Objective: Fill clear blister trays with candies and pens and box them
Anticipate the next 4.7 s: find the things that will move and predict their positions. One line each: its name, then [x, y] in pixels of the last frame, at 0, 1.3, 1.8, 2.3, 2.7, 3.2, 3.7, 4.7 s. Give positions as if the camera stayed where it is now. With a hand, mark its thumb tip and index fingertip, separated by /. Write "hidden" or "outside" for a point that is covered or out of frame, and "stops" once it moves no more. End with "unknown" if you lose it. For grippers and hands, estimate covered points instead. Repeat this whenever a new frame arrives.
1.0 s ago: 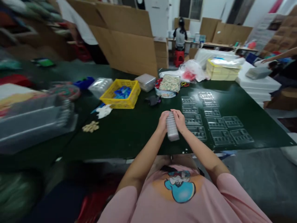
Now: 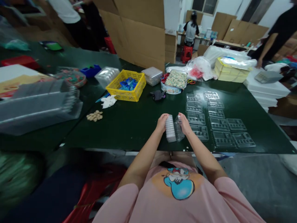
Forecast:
stack of clear blister trays: [170, 128] [171, 127] [173, 126] [173, 127] [172, 129] [170, 127] [164, 129] [162, 127]
clear blister tray: [179, 128] [238, 110] [233, 111] stops
left hand: [169, 116]/[168, 115] [172, 113]/[169, 113] [173, 115]/[168, 111] [176, 121]/[168, 113] [174, 117]/[171, 113] [171, 118]/[168, 114] [156, 121]/[154, 117] [156, 117]/[154, 114]
right hand: [181, 115]/[179, 113] [230, 107]/[230, 106] [230, 111]/[231, 111] [178, 120]/[177, 114] [174, 116]/[173, 115] unknown

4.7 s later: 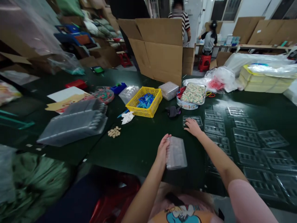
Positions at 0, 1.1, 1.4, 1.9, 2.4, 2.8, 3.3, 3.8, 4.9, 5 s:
stack of clear blister trays: [176, 153] [187, 154] [179, 153] [172, 157] [180, 154] [186, 157] [178, 155] [158, 163] [178, 164] [178, 164]
clear blister tray: [192, 121] [196, 115] stops
clear blister tray: hidden hidden [194, 150] [191, 127] [195, 127] stops
clear blister tray: hidden hidden hidden hidden hidden hidden [196, 154] [193, 146] [195, 142] [195, 142]
left hand: [170, 141]/[168, 135] [187, 140]/[185, 134] [174, 140]/[172, 134] [165, 143]/[163, 136] [178, 140]/[175, 133] [186, 141]/[185, 135] [171, 143]/[169, 136] [152, 149]/[149, 142] [179, 149]/[179, 142] [179, 149]/[178, 143]
right hand: [185, 128]/[184, 124] [188, 140]/[187, 136] [196, 136]/[195, 131] [182, 136]/[178, 133] [182, 133]/[182, 127] [186, 143]/[185, 138] [202, 140]/[200, 135] [183, 152]/[175, 153] [179, 153]/[179, 144] [180, 153]/[179, 145]

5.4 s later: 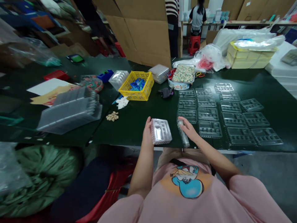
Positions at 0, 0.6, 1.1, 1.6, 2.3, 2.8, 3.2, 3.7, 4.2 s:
stack of clear blister trays: [161, 131] [155, 133] [168, 134] [167, 134] [167, 137] [159, 128] [159, 124] [166, 110] [173, 108]
clear blister tray: hidden hidden hidden hidden [183, 125] [205, 123] [218, 85] [202, 84] [201, 82]
left hand: [154, 121]/[150, 117] [147, 123]/[143, 119] [167, 122]/[165, 117] [165, 122]/[163, 118] [162, 127]/[160, 122] [152, 122]/[151, 118] [151, 118]/[149, 115] [158, 99]/[157, 96] [165, 98]/[164, 95]
right hand: [180, 125]/[178, 118] [180, 139]/[173, 135] [167, 126]/[167, 118] [167, 125]/[166, 120] [192, 111]/[190, 111] [213, 112]/[209, 111] [226, 79]/[229, 76] [196, 84]/[193, 82] [195, 84]/[194, 83]

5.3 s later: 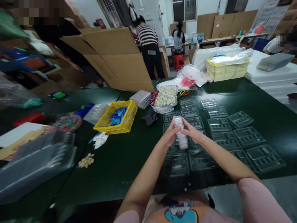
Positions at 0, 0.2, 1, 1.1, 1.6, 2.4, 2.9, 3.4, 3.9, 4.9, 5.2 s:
stack of clear blister trays: [181, 133] [183, 136] [188, 149] [187, 151] [179, 160] [173, 159] [183, 154] [187, 156] [197, 156] [198, 156] [199, 156]
clear blister tray: hidden hidden hidden hidden hidden [151, 176] [142, 162] [143, 164] stops
left hand: [180, 126]/[179, 117] [183, 131]/[178, 118] [189, 143]/[183, 125] [189, 145]/[182, 127] [174, 161]/[172, 158] [154, 161]/[153, 164] [136, 153]/[134, 157] [141, 160]/[142, 153] [141, 159]/[143, 151] unknown
right hand: [180, 131]/[179, 117] [183, 135]/[179, 119] [189, 149]/[183, 129] [188, 152]/[182, 131] [177, 158]/[174, 136] [174, 159]/[171, 146] [191, 153]/[185, 147] [196, 155]/[189, 148] [207, 156]/[199, 148] [209, 155]/[201, 149] [210, 155]/[202, 148]

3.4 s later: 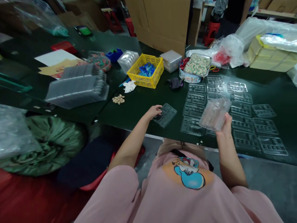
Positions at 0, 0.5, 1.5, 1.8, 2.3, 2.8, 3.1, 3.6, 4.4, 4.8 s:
stack of clear blister trays: [215, 114] [223, 117] [223, 118] [224, 118] [225, 119] [222, 121] [215, 121] [202, 120] [201, 120] [203, 116]
clear blister tray: [165, 115] [165, 115] [166, 116] [167, 116] [170, 121] stops
right hand: [227, 113]/[218, 109] [236, 117]/[227, 112] [236, 118]/[228, 113] [237, 118]/[228, 113] [238, 120]/[228, 115] [236, 121]/[226, 116] [227, 120]/[217, 117] [203, 119]/[202, 109] [202, 118]/[201, 110] [207, 114]/[204, 109]

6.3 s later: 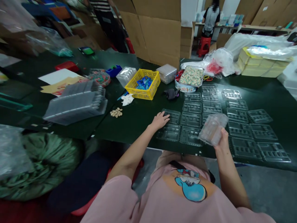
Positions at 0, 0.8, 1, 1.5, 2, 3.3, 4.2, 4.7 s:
stack of clear blister trays: [213, 129] [198, 132] [197, 133] [195, 132] [195, 118] [211, 126] stops
clear blister tray: hidden hidden hidden hidden [182, 112] [185, 119] [166, 86] [170, 97]
left hand: [169, 119]/[169, 116] [198, 131]/[195, 130] [197, 132]/[194, 132] [193, 129]/[191, 131] [179, 109]/[175, 112] [182, 120]/[181, 123] [164, 87]/[162, 88] [165, 98]/[164, 97]
right hand: [221, 128]/[213, 123] [199, 132]/[201, 118] [197, 132]/[199, 119] [196, 129]/[195, 120] [198, 116]/[196, 111] [184, 120]/[191, 107] [224, 130]/[225, 123] [223, 129]/[221, 120]

